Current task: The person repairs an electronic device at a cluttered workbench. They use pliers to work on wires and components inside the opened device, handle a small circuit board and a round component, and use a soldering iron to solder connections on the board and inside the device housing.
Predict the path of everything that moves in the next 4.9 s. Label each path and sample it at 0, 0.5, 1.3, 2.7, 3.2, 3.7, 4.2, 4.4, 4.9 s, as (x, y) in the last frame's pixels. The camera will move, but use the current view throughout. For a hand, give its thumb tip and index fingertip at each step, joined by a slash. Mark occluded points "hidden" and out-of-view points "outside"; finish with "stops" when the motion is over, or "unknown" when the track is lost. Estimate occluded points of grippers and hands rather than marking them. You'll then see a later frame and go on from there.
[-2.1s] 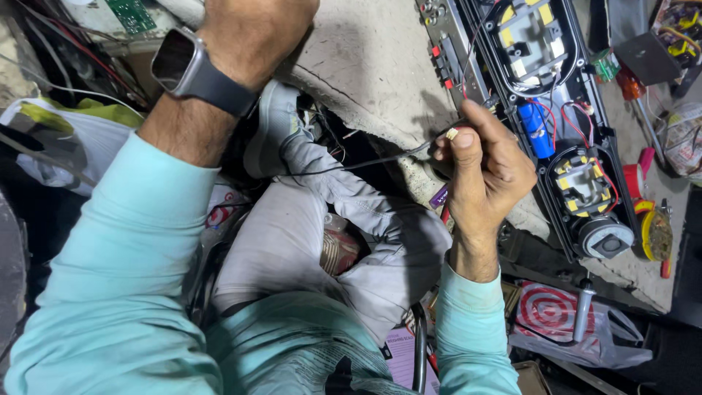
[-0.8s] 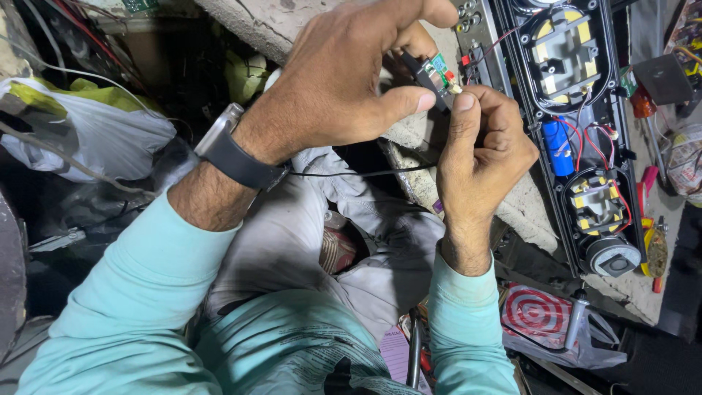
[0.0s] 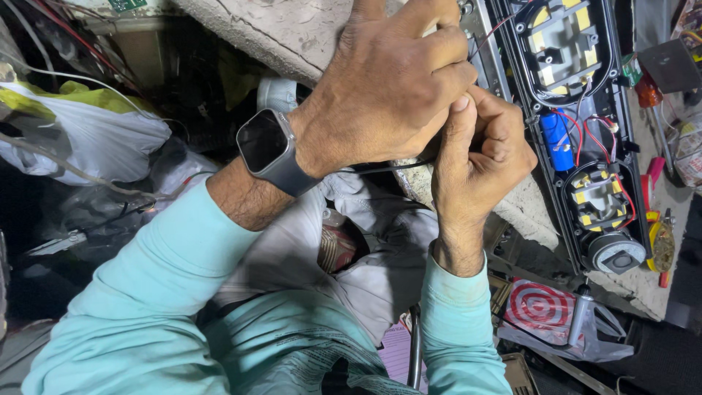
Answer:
small green circuit board with black faceplate: hidden hidden hidden hidden (399, 64) (434, 73) (417, 72) (421, 83) (447, 73)
left hand: (440, 101)/(446, 79) (439, 98)/(441, 75) (439, 105)/(418, 91) (414, 18)/outside (393, 64)/(379, 41) (449, 106)/(435, 56) (421, 99)/(432, 45) (426, 108)/(436, 81) (440, 108)/outside
right hand: (460, 95)/(464, 91) (460, 96)/(463, 93) (462, 98)/(467, 88) (472, 101)/(479, 90) (469, 108)/(468, 105) (465, 103)/(472, 100) (464, 110)/(475, 105) (461, 101)/(470, 100) (457, 103)/(467, 95)

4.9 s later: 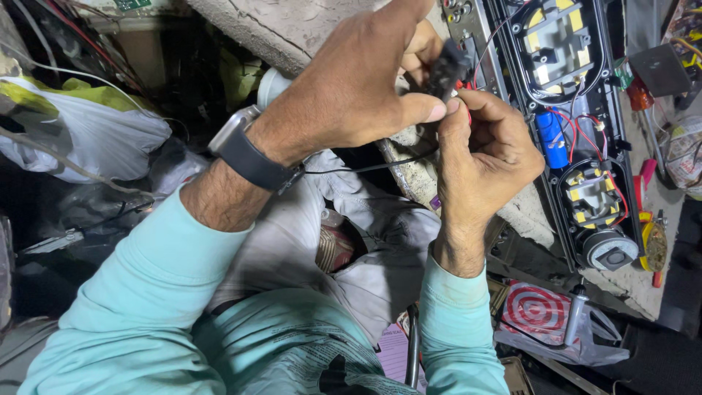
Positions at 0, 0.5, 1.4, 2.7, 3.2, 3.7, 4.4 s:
small green circuit board with black faceplate: (444, 69) (451, 67) (447, 75) (496, 170) (503, 176) (500, 166) (499, 165)
left hand: (438, 103)/outside (436, 104)/(447, 55) (439, 109)/(451, 45) (460, 174)/(495, 151) (485, 180)/(549, 136) (488, 181)/(552, 131) (556, 146)/(562, 128)
right hand: (454, 100)/(464, 92) (457, 101)/(466, 95) (459, 101)/(462, 105) (498, 195)/(535, 162) (510, 194)/(528, 184) (508, 188)/(527, 181) (505, 187)/(523, 178)

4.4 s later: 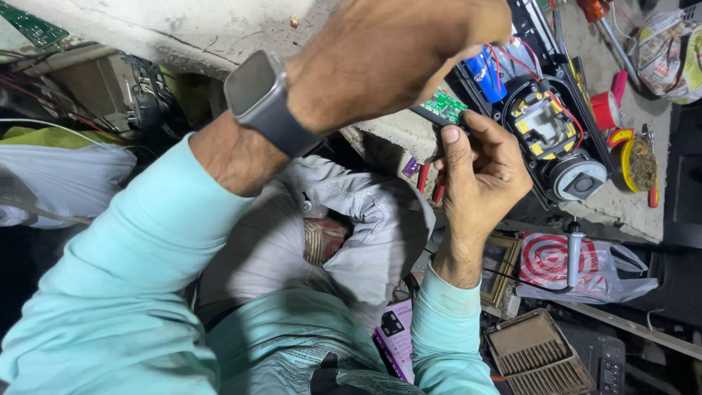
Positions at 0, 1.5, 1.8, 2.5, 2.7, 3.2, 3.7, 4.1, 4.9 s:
red battery wire: (495, 64) hidden hidden hidden (488, 38) (479, 60) (463, 72) (459, 67) (455, 73)
left hand: (474, 67)/(473, 45) (478, 36)/(511, 33) (481, 41)/(528, 25) (496, 55)/(494, 45) (497, 63)/(491, 48) (477, 74)/(481, 66) (463, 77)/(476, 70) (464, 66)/(471, 75) (452, 78)/(455, 81)
right hand: (451, 130)/(470, 116) (452, 128)/(470, 117) (451, 129)/(472, 116) (448, 133)/(471, 118) (454, 131)/(475, 110) (461, 115)/(472, 99) (451, 123)/(469, 101) stops

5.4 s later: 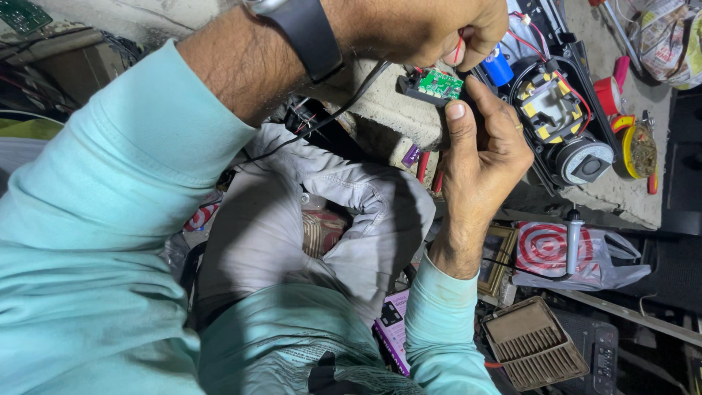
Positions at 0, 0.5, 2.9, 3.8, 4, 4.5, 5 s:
small green circuit board with black faceplate: (433, 86) (430, 86) outside outside outside (539, 21) (519, 28)
red battery wire: (457, 49) (453, 52) hidden hidden (505, 33) (471, 58) (478, 55)
right hand: (453, 104)/(472, 80) (452, 105)/(469, 81) (500, 32)/outside (512, 37)/(544, 32) (557, 21)/(586, 28) (525, 62)/(556, 66) (521, 50)/(541, 52)

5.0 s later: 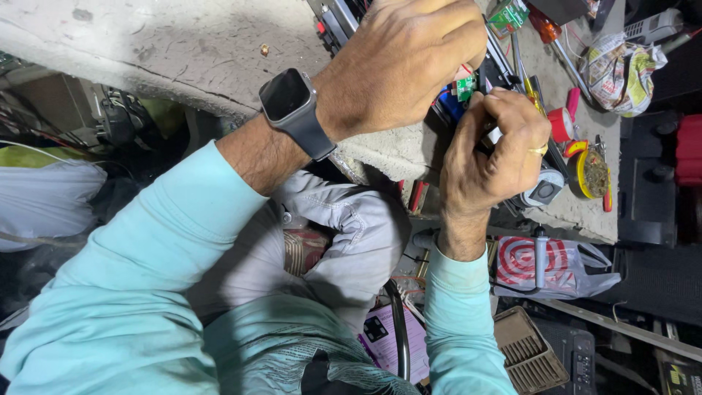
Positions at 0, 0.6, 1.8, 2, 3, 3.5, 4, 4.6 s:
small green circuit board with black faceplate: (472, 79) (466, 77) (482, 41) (480, 40) (486, 54) (489, 56) (492, 45) (490, 52)
red battery wire: (439, 99) (446, 96) (456, 68) (462, 71) (458, 94) (463, 87) (464, 85) (456, 95)
left hand: (447, 69)/(452, 61) (434, 78)/(443, 67) (448, 60)/(452, 48) (451, 61)/(460, 36) (448, 72)/(457, 55) (459, 78)/(454, 67) (456, 69)/(453, 66) (464, 86)/(451, 82)
right hand: (476, 95)/(491, 100) (462, 107)/(485, 109) (468, 75)/(486, 86) (471, 74)/(491, 77) (473, 81)/(486, 86) (477, 88)/(491, 82) (471, 87)/(485, 71) (462, 83)/(481, 82)

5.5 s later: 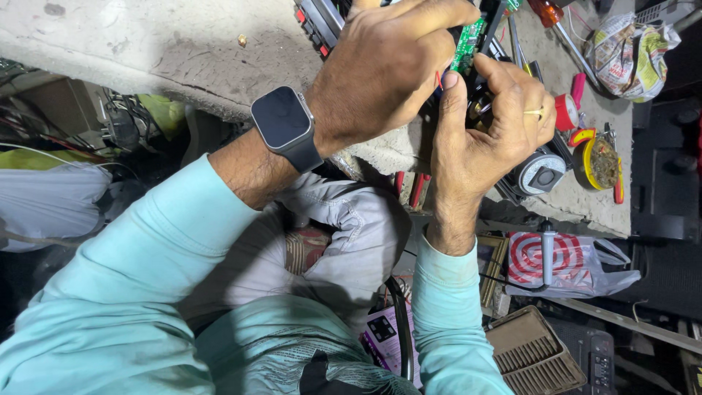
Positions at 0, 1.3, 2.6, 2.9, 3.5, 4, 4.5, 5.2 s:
small green circuit board with black faceplate: (474, 42) (480, 41) (483, 24) (485, 24) (483, 27) (483, 28) (482, 30) (479, 33)
soldering iron with grey handle: (547, 251) (552, 250) (574, 197) (578, 191) (584, 188) (568, 193) (554, 194) (587, 214)
left hand: (439, 75)/(437, 60) (441, 50)/(448, 41) (455, 52)/(450, 39) (457, 43)/(470, 6) (457, 44)/(470, 7) (454, 48)/(455, 37) (452, 49)/(448, 47) (453, 47)/(456, 37)
right hand: (446, 75)/(475, 62) (583, 270)/(550, 254) (576, 183)/(587, 179) (583, 176)/(579, 181) (590, 172)/(585, 177) (571, 178)/(575, 181) (554, 186)/(562, 182) (601, 209)/(593, 200)

